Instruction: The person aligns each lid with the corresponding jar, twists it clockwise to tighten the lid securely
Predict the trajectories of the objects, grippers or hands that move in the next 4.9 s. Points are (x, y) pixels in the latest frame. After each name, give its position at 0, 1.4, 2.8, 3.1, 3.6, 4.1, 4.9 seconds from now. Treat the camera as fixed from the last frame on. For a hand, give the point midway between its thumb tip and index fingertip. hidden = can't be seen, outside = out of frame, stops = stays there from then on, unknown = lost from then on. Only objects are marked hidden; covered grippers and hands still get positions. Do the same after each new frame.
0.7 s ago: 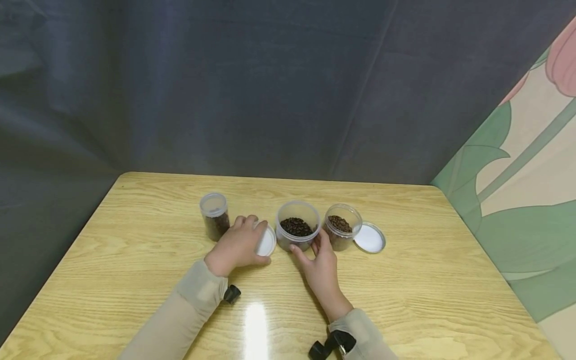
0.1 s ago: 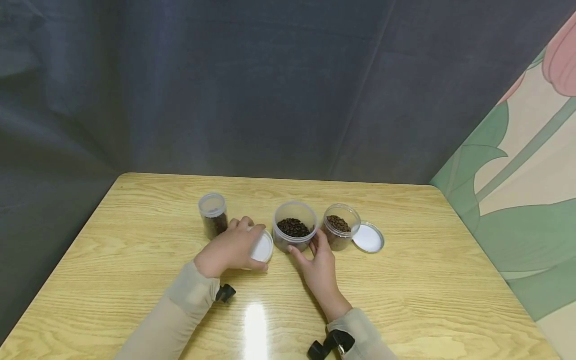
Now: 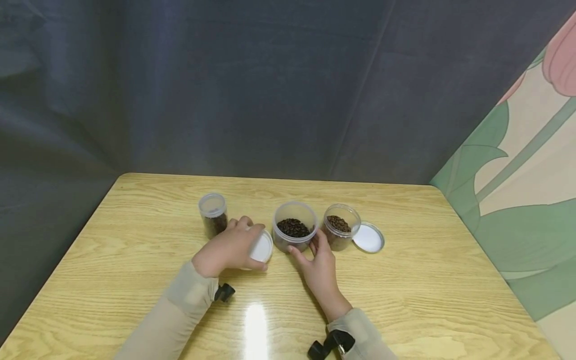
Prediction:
white plastic lid: (257, 246) (257, 217) (270, 223) (277, 228) stops
wide translucent jar of coffee beans: (294, 227) (287, 233) (281, 240) stops
left hand: (272, 247) (265, 209) (270, 226) (273, 233) (274, 236) (277, 237) (281, 234)
right hand: (307, 237) (302, 241) (294, 245) stops

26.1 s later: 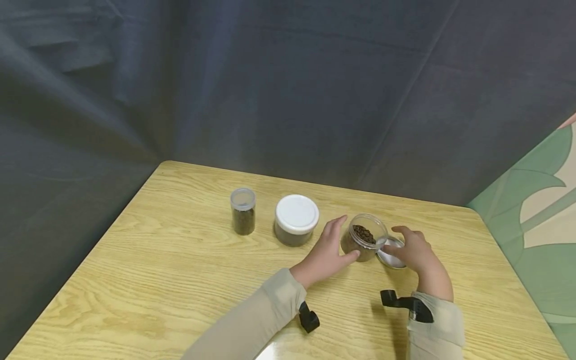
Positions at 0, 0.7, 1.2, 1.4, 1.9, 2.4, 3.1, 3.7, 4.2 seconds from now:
small clear jar of coffee beans: (364, 237) (364, 236) (365, 235) (365, 236) (364, 236) (360, 239) (352, 247) (342, 254) hidden
gold metal lid with white lining: (392, 253) (391, 252) (391, 252) (391, 251) (391, 251) (391, 250) (392, 245) (387, 232) hidden
left hand: (358, 232) (364, 235) (366, 234) (368, 234) (368, 236) (362, 239) (354, 246) (344, 253) unknown
right hand: (394, 237) (389, 244) (389, 243) (389, 243) (389, 244) (391, 243) (393, 237) (390, 222) unknown

